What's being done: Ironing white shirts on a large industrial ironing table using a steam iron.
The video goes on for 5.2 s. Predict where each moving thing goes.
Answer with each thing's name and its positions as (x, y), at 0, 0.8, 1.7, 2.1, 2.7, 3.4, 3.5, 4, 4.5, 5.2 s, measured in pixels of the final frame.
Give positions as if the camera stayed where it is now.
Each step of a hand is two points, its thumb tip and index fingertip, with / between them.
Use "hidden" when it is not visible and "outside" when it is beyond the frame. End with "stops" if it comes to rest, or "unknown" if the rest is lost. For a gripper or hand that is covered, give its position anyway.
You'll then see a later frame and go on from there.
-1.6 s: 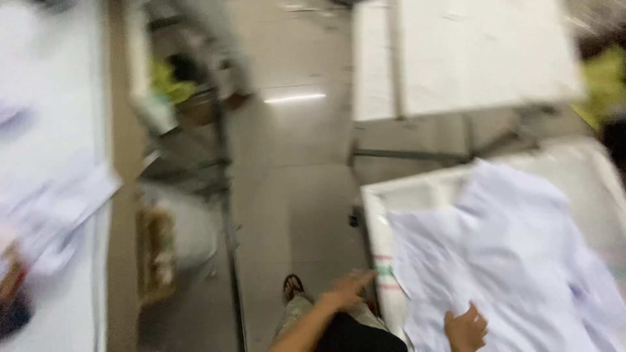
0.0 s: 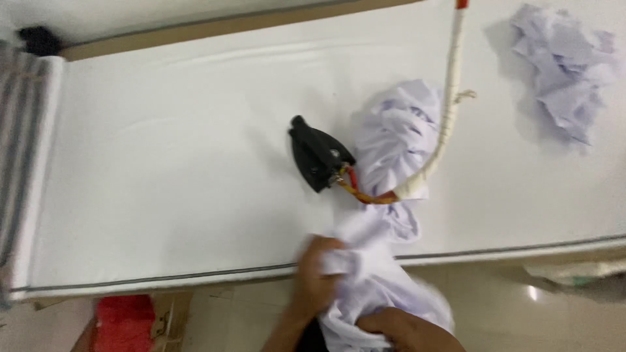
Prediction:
white short-sleeved collared shirt: (377, 284) (246, 235) (224, 255) (197, 263) outside (92, 256) (117, 255) (176, 230) (187, 224) (201, 223)
left hand: (343, 278)/(345, 252) (195, 224)/(188, 228) (141, 306)/(152, 311) (137, 318)/(157, 324) outside (67, 185)/(51, 211) (90, 176)/(77, 199) (173, 162)/(182, 161) (198, 156)/(198, 166) (206, 155)/(206, 156)
right hand: outside/(359, 329) (205, 205)/(217, 187) (220, 270)/(216, 281) (163, 318)/(173, 322) outside/(137, 332) (152, 268)/(165, 269) (190, 250)/(193, 250) (257, 232)/(276, 233) (235, 227)/(260, 207) (273, 220)/(288, 214)

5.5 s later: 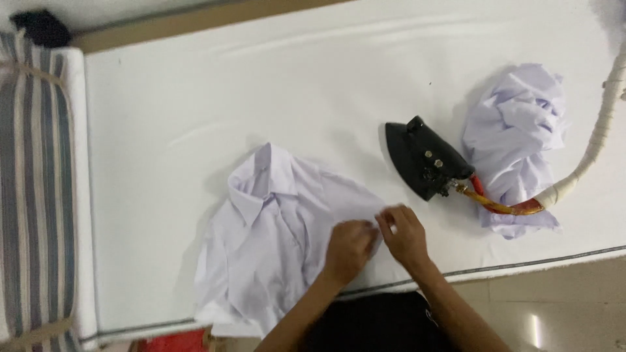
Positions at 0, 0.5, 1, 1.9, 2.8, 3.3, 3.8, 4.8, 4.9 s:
white short-sleeved collared shirt: (279, 244) (276, 247) (291, 243) (277, 243) (308, 237) (367, 264) (454, 283) (395, 224) (401, 228)
black steam iron with hose: (424, 159) (422, 158) (384, 243) (366, 239) (379, 122) (375, 120) (375, 120) (375, 120) (369, 110)
left hand: (368, 234)/(367, 227) (364, 244)/(362, 237) (293, 172)/(279, 166) (228, 204)/(213, 197) (288, 252)/(288, 240) outside/(316, 336) (317, 342)/(319, 316) (296, 265)/(298, 258) (300, 266)/(284, 253)
right hand: (381, 218)/(387, 217) (398, 136)/(414, 136) (351, 236)/(369, 226) (328, 231)/(344, 221) (362, 112)/(366, 79) (465, 266)/(450, 242) (490, 197)/(494, 197) (343, 98)/(356, 75) (345, 84)/(360, 94)

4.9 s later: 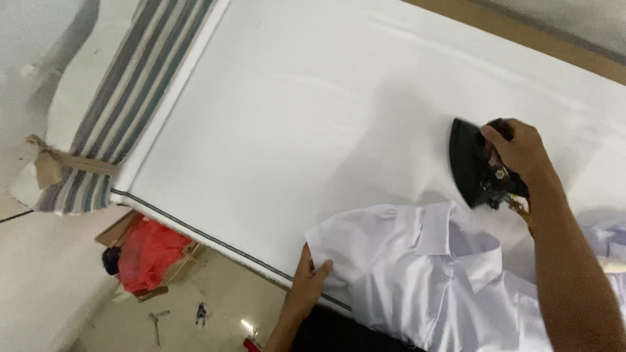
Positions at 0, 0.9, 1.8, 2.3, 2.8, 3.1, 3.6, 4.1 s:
white short-sleeved collared shirt: (435, 288) (417, 288) (417, 288) (417, 288) (431, 289) (418, 306) (324, 348) (339, 249)
black steam iron with hose: (484, 164) (320, 249) (325, 192) (373, 189) (422, 119) stops
left hand: (330, 259)/(319, 236) (314, 284)/(294, 263) (322, 307)/(317, 272) (355, 232)/(354, 222) (394, 212)/(385, 212) (377, 230)/(376, 226) (174, 317)/(184, 309) (283, 152)/(282, 122)
right hand: (485, 128)/(492, 146) (281, 235)/(307, 228) (290, 173)/(319, 174) (341, 172)/(366, 171) (465, 148)/(475, 141) (481, 307)/(487, 296) outside (486, 250)/(520, 235)

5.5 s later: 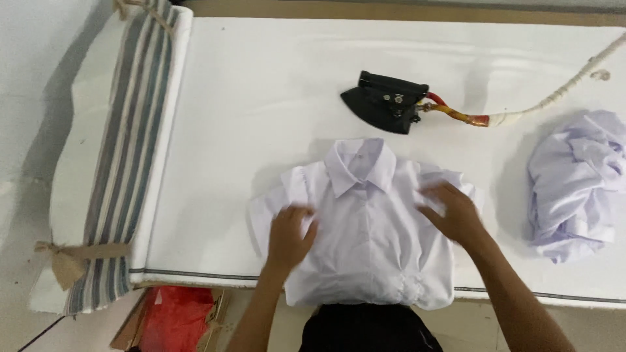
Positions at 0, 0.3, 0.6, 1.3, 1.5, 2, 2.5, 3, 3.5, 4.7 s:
white short-sleeved collared shirt: (367, 230) (373, 219) (372, 211) (369, 222) (369, 222) (369, 222) (367, 213) (360, 203) (349, 216) (354, 221)
black steam iron with hose: (385, 103) (385, 103) (385, 103) (375, 141) (373, 133) (344, 118) (384, 216) (374, 207) (364, 214) (257, 269)
left hand: (316, 221)/(312, 214) (346, 166)/(340, 150) (347, 162)/(338, 146) (354, 165)/(338, 144) (357, 165)/(336, 142) (352, 183)/(354, 172) (369, 174)/(358, 173) (352, 151)/(338, 137) (259, 182)/(242, 167) (275, 303)/(273, 308)
right hand: (417, 205)/(421, 192) (389, 163)/(385, 150) (387, 157)/(377, 144) (357, 123)/(379, 125) (351, 115)/(374, 121) (328, 109)/(347, 111) (368, 216)/(380, 212) (363, 199)/(382, 205) (362, 195)/(381, 207) (244, 265)/(263, 255)

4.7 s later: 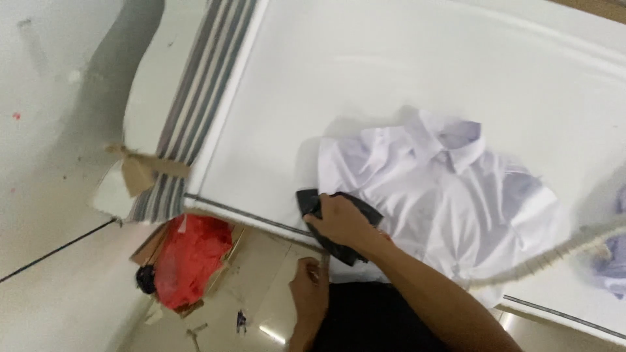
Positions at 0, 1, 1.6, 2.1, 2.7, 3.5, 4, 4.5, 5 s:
white short-sleeved collared shirt: (435, 205) (445, 210) (449, 213) (453, 144) (438, 134) (453, 142) stops
black steam iron with hose: (337, 225) outside outside outside outside outside (623, 199) outside (558, 270)
left hand: (324, 263)/(319, 266) (551, 223)/(541, 220) (416, 131)/(406, 117) (427, 33)/(415, 27) (528, 147)/(538, 136) (541, 201)/(540, 185) (518, 251)/(533, 243) (470, 268)/(453, 234) (427, 232)/(419, 216)
right hand: (306, 217)/(324, 212) (530, 301)/(537, 298) (593, 213)/(625, 213) (560, 70)/(559, 72) (497, 265)/(520, 240) (613, 208)/outside (534, 156)/(547, 163) (522, 236)/(544, 239) (455, 235)/(473, 232)

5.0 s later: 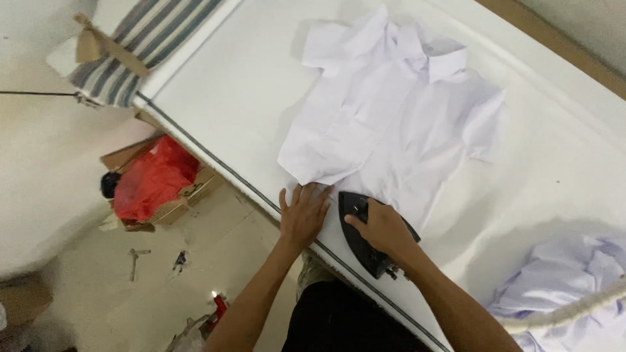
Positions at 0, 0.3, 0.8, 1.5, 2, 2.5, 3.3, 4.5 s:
black steam iron with hose: (375, 233) (371, 229) (415, 207) (426, 132) (383, 113) (375, 71) (326, 97) (246, 165)
left hand: (329, 203)/(328, 187) (314, 196)/(314, 180) (406, 147)/(407, 142) (438, 138)/(453, 122) (388, 147)/(397, 133) (333, 213)/(345, 189) (292, 153)/(284, 146) (260, 152)/(254, 138)
right hand: (348, 211)/(369, 217) (331, 201)/(351, 200) (391, 180)/(403, 194) (397, 153)/(413, 173) (384, 172)/(396, 197) (385, 93)/(396, 112) (342, 148)/(359, 166) (284, 169)/(300, 175)

